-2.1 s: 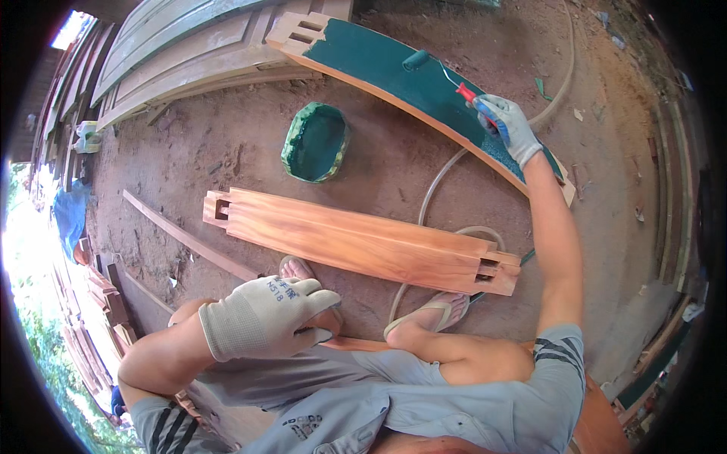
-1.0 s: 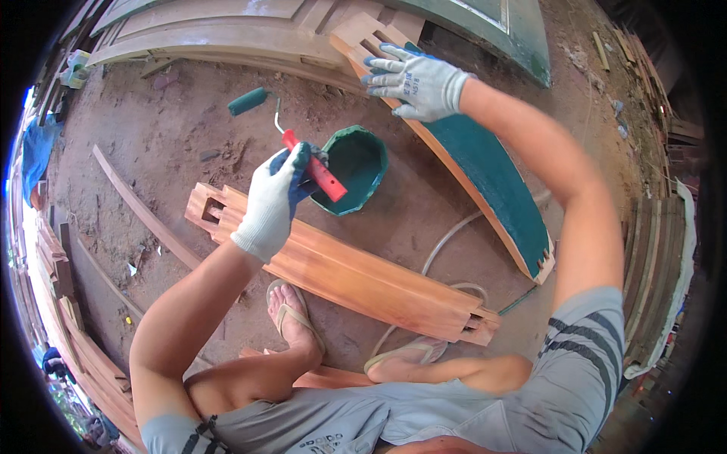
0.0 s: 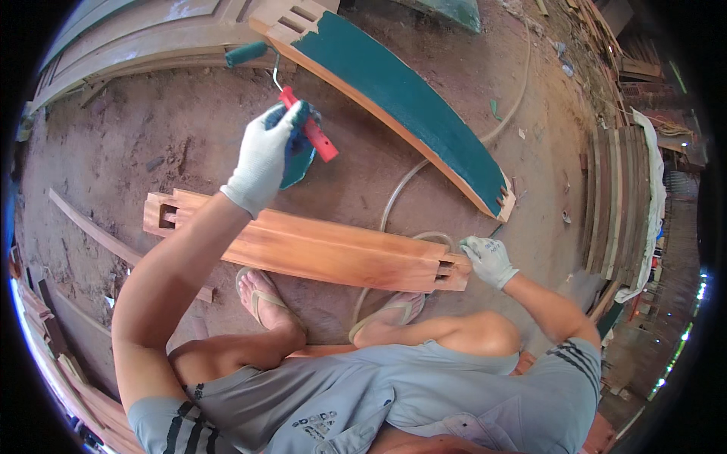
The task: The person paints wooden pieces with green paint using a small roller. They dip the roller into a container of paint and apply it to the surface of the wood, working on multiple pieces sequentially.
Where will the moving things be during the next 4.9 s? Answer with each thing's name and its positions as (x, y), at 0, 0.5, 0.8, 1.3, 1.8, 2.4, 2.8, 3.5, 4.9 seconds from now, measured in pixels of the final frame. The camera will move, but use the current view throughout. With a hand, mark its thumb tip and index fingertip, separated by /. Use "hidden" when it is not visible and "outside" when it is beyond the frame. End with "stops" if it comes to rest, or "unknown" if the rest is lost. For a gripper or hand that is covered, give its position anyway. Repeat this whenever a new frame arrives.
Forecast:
small paint roller with red handle: (287, 96) (377, 152) (404, 135) (336, 25) (330, 38) (338, 27) (338, 21) (325, 6) (341, 3)
left hand: (302, 105)/(312, 110) (390, 163)/(393, 165) (419, 151)/(421, 157) (299, 287)/(297, 274) (302, 297)/(300, 286) (303, 298)/(302, 289) (301, 293)/(300, 283) (302, 293)/(301, 283) (264, 240)/(265, 225)
right hand: (465, 250)/(464, 248) (412, 196)/(399, 191) (413, 170)/(403, 169) (356, 39)/(358, 47) (338, 44)/(346, 51) (344, 38)/(351, 44) (348, 25)/(351, 28) (339, 13)/(343, 14) (355, 10)/(357, 14)

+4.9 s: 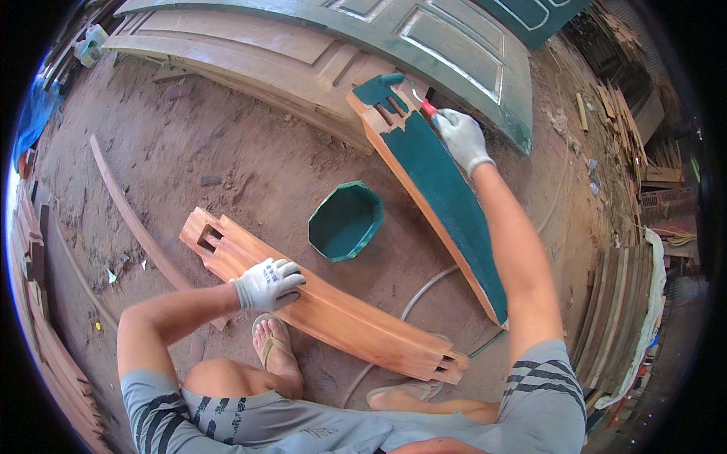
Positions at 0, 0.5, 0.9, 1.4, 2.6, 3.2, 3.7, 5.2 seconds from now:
small paint roller with red handle: (426, 106) (424, 109) (449, 146) (453, 153) (423, 150) (437, 150) (435, 155) (432, 157)
left hand: (294, 297)/(300, 284) (293, 291)/(301, 277) (291, 290)/(300, 276) (291, 291)/(301, 276) (294, 290)/(303, 275) (292, 289)/(300, 275) (291, 289)/(301, 274) (285, 169)/(272, 162)
right hand: (437, 118)/(435, 119) (434, 119)/(432, 120) (459, 150)/(456, 152) (462, 164)/(461, 163) (434, 162)/(435, 160) (447, 161)/(446, 157) (448, 168)/(447, 163) (438, 172)/(443, 167)

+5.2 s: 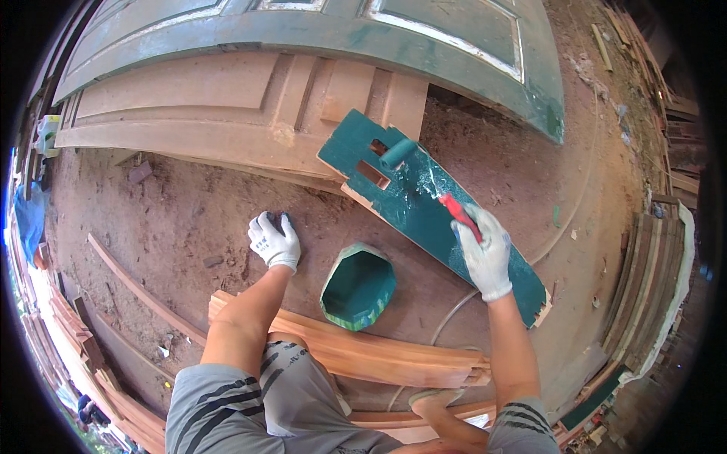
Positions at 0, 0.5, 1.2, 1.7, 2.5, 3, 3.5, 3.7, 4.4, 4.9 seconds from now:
small paint roller with red handle: (446, 201) (474, 206) (499, 234) (399, 180) (444, 208) (468, 224) (442, 210) (500, 261) (462, 200) (488, 234)
left hand: (284, 218)/(267, 213) (284, 217)/(268, 213) (284, 213)/(269, 212) (284, 207)/(270, 206) (303, 328)/(300, 311) (301, 326)/(299, 310) (298, 323)/(296, 309) (300, 324)/(298, 308) (426, 329)/(424, 318) (423, 332)/(419, 329)
right hand: (456, 225)/(462, 211) (483, 223)/(487, 208) (509, 248)/(512, 235) (424, 204)/(426, 187) (457, 223)/(459, 207) (480, 240)/(482, 225) (459, 231)/(462, 213) (507, 276)/(511, 262) (471, 219)/(468, 209) (499, 251)/(491, 247)

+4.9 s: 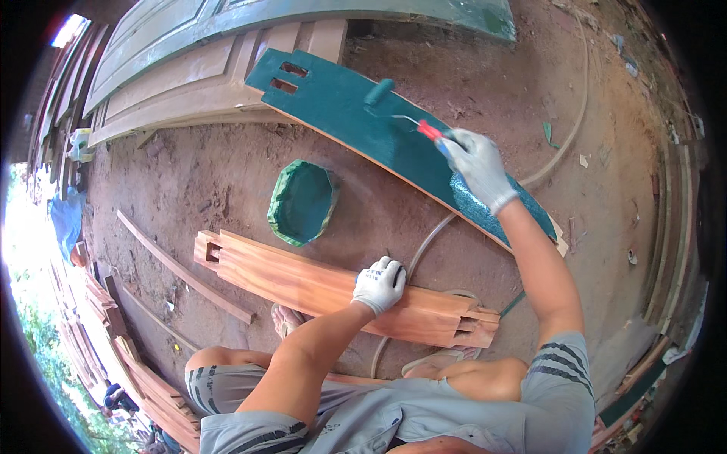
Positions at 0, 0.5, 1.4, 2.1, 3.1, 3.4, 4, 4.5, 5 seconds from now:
small paint roller with red handle: (424, 127) (434, 135) (434, 130) (458, 151) (507, 201) (526, 225) (534, 244) (477, 211) (526, 260)
left hand: (401, 274)/(397, 271) (399, 274)/(393, 274) (396, 269)/(390, 270) (408, 274)/(406, 268) (426, 283)/(425, 279) stops
right hand: (438, 141)/(439, 146) (445, 143)/(447, 151) (452, 145)/(452, 151) (476, 167)/(473, 171) (520, 216)/(518, 219) (536, 234)/(531, 233) (542, 252)/(538, 251) (492, 223)/(491, 222) (536, 270)/(537, 265)

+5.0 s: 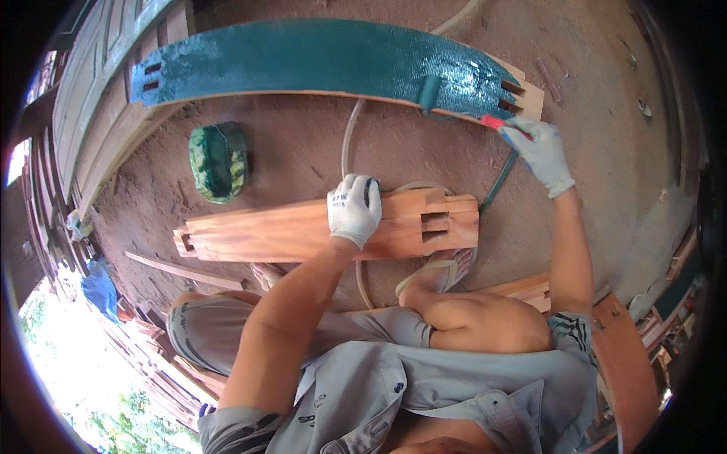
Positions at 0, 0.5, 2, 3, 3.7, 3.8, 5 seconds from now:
small paint roller with red handle: (486, 120) (419, 96) (518, 136) (511, 89) (524, 98) (528, 103) (549, 138)
left hand: (372, 184)/(369, 184) (369, 181)/(367, 181) (360, 182)/(359, 182) stops
right hand: (503, 129)/(507, 124) (445, 104)/(450, 98) (533, 147)/(534, 146) (528, 98)/(528, 104) (539, 107)/(535, 109) (542, 111)/(538, 114) (559, 146)/(552, 151)

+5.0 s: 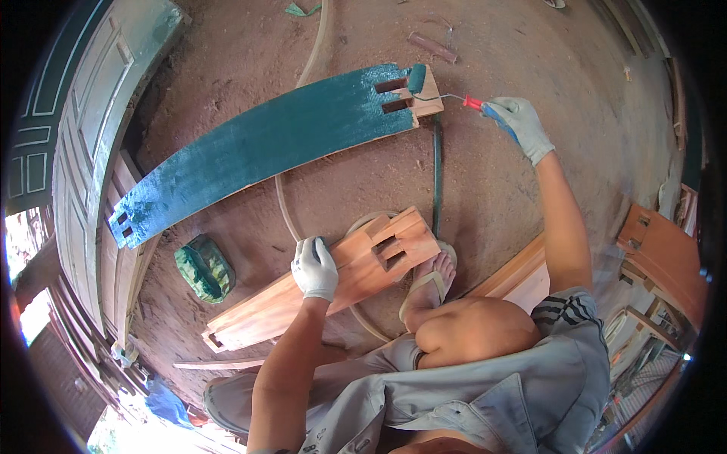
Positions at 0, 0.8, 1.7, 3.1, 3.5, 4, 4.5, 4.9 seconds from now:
small paint roller with red handle: (468, 102) (467, 119) (450, 124) (453, 120) (453, 123) (459, 132) (464, 126) (478, 116)
right hand: (481, 104)/(481, 112) (480, 127)/(480, 135) (460, 145)/(466, 157) (461, 134)/(459, 149) (463, 137)/(461, 147) (473, 146)/(471, 156) (479, 137)/(476, 141) (491, 123)/(486, 128)

